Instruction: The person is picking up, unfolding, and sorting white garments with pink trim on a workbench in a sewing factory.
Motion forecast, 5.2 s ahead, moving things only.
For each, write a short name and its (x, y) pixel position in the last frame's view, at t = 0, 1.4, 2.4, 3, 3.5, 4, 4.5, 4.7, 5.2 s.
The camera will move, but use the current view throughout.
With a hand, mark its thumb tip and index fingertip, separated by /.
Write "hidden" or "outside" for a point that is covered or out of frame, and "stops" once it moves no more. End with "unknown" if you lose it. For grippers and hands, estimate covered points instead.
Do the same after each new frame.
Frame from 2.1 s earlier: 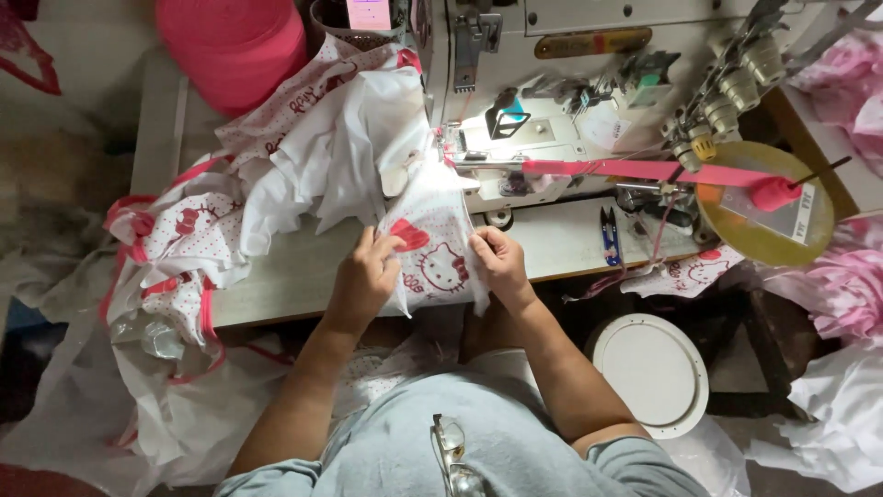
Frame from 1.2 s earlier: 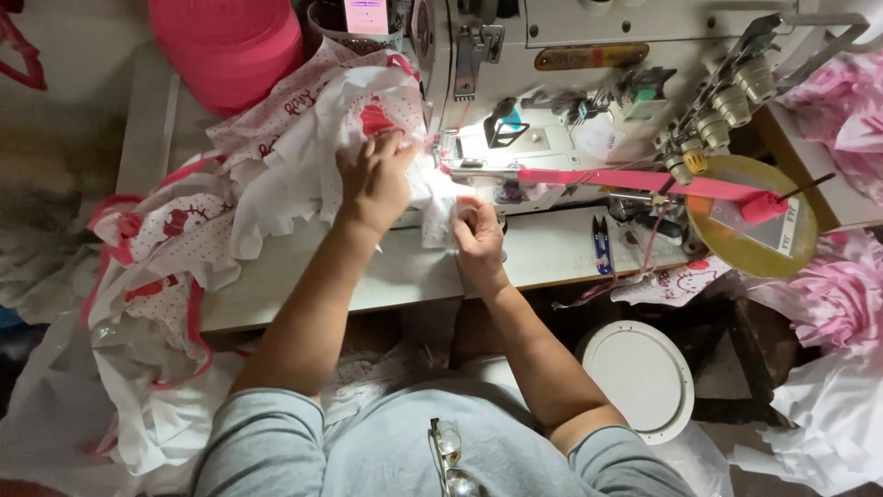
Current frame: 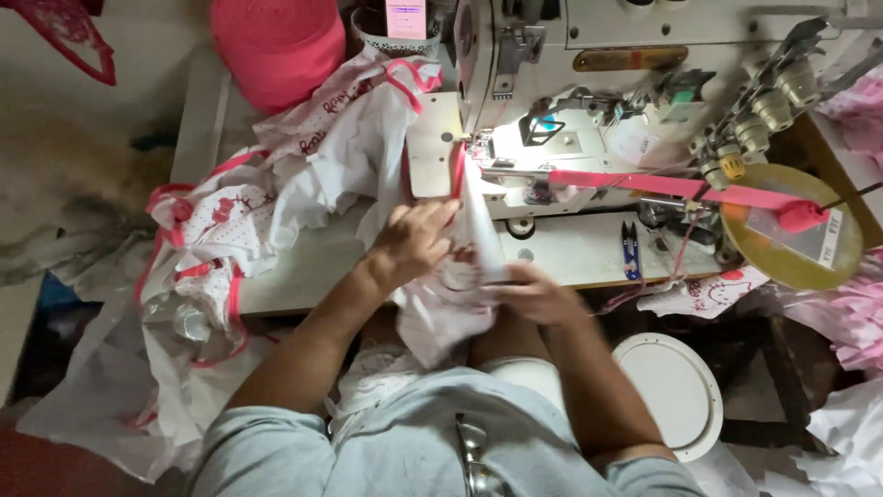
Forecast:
white dotted cartoon-print garment with pink trim: (435, 262) (457, 242) (459, 242) (453, 226) (454, 232) (466, 228) (462, 211) (457, 198) (457, 227)
left hand: (445, 240)/(451, 213) (461, 199)/(465, 186) (482, 208)/(478, 179) (474, 233)/(473, 197) (445, 234)/(453, 191) (449, 193)/(448, 168) (431, 143)/(435, 121) (459, 244)/(463, 230) (431, 267)/(433, 258)
right hand: (501, 283)/(488, 267) (479, 255)/(468, 247) (511, 258)/(505, 258) (488, 240)/(486, 233) (492, 251)/(490, 254) (503, 277)/(498, 281) (486, 242)/(485, 247) (476, 227)/(473, 224) (489, 241)/(493, 222)

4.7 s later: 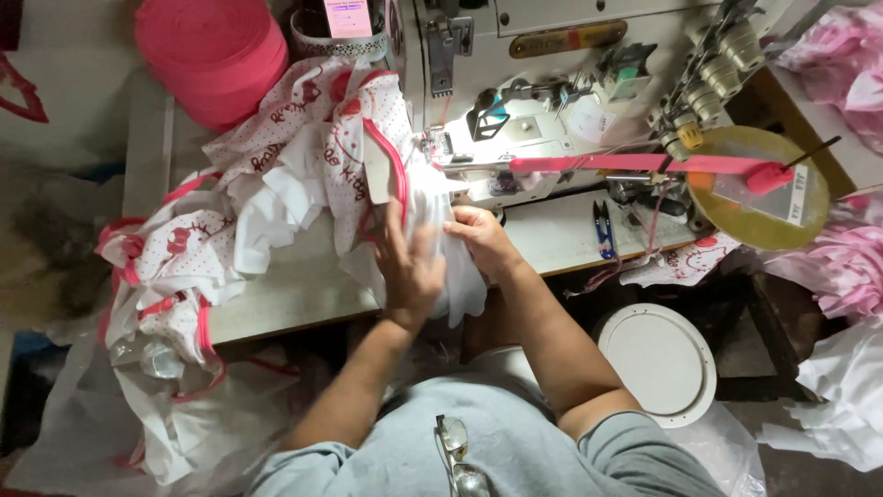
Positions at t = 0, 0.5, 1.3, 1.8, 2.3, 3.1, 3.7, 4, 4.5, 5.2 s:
white dotted cartoon-print garment with pink trim: (407, 200) (397, 239) (359, 218) (322, 219) (288, 125) stops
white dotted cartoon-print garment with pink trim: hidden hidden hidden hidden (339, 395) (357, 348) (268, 216) (283, 270) (306, 298) (320, 241)
left hand: (422, 244)/(423, 229) (398, 270)/(398, 261) (367, 185)/(380, 189) (326, 193)/(329, 155) (319, 426)/(315, 405) (273, 359)/(285, 338) (131, 221)/(134, 215) (262, 319)/(265, 310) (290, 245)/(290, 235) (223, 203)/(202, 199)
right hand: (438, 224)/(435, 221) (452, 238)/(454, 217) (451, 201)/(443, 188) (438, 243)/(428, 228) (355, 380)/(356, 377) (414, 292)/(402, 287) (384, 239)/(381, 246) (380, 326)/(377, 326) (381, 326)/(374, 311) (318, 186)/(313, 178)

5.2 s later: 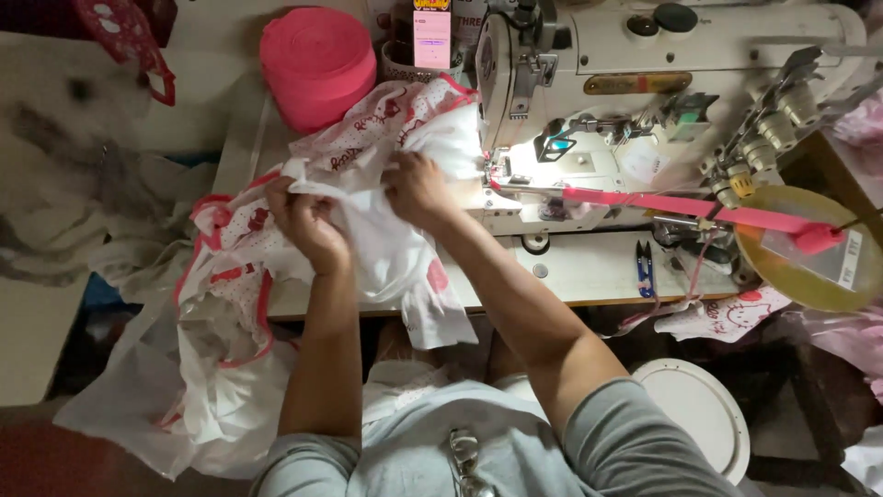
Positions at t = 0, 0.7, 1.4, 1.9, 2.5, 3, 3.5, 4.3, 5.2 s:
white dotted cartoon-print garment with pink trim: (386, 242) (425, 235) (433, 224) (454, 215) (464, 193) (464, 207) (468, 214) (459, 224) (451, 178)
left hand: (316, 193)/(299, 187) (475, 218)/(485, 200) (493, 210)/(491, 184) (433, 242)/(426, 229) (451, 180)/(452, 155) (449, 290)/(462, 303) (458, 303)/(462, 308) (433, 294)/(455, 284) (454, 170)/(457, 154)
right hand: (391, 194)/(387, 186) (501, 274)/(492, 275) (522, 284)/(517, 289) (513, 279)/(510, 286) (498, 226)/(492, 231) (498, 265)/(490, 256) (493, 235)/(494, 234) (505, 248)/(499, 256) (502, 231)/(497, 225)

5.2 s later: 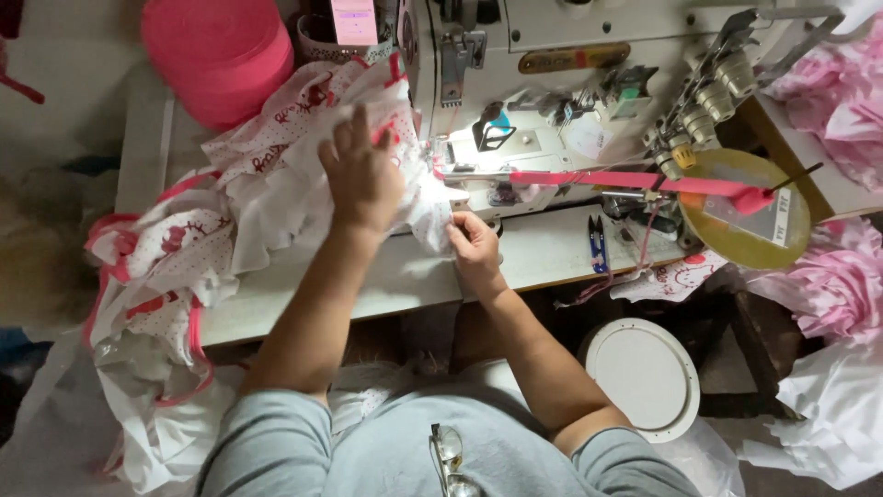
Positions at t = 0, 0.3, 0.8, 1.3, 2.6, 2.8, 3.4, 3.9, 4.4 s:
white dotted cartoon-print garment with pink trim: (386, 173) (378, 154) (372, 133) (388, 260) (392, 254) (390, 262) (410, 248) (415, 223) (415, 226)
left hand: (388, 164)/(389, 146) (402, 172)/(407, 157) (377, 139)/(382, 124) (414, 239)/(420, 216) (426, 211)/(436, 190) (413, 213)/(411, 179) (442, 201)/(434, 179) (399, 162)/(413, 142) (415, 287)/(415, 277)
right hand: (448, 224)/(442, 218) (447, 208)/(441, 198) (441, 215)/(437, 192) (426, 285)/(420, 278) (440, 249)/(434, 248) (446, 267)/(443, 270) (479, 244)/(475, 252) (452, 239)/(451, 249) (434, 233)/(432, 225)

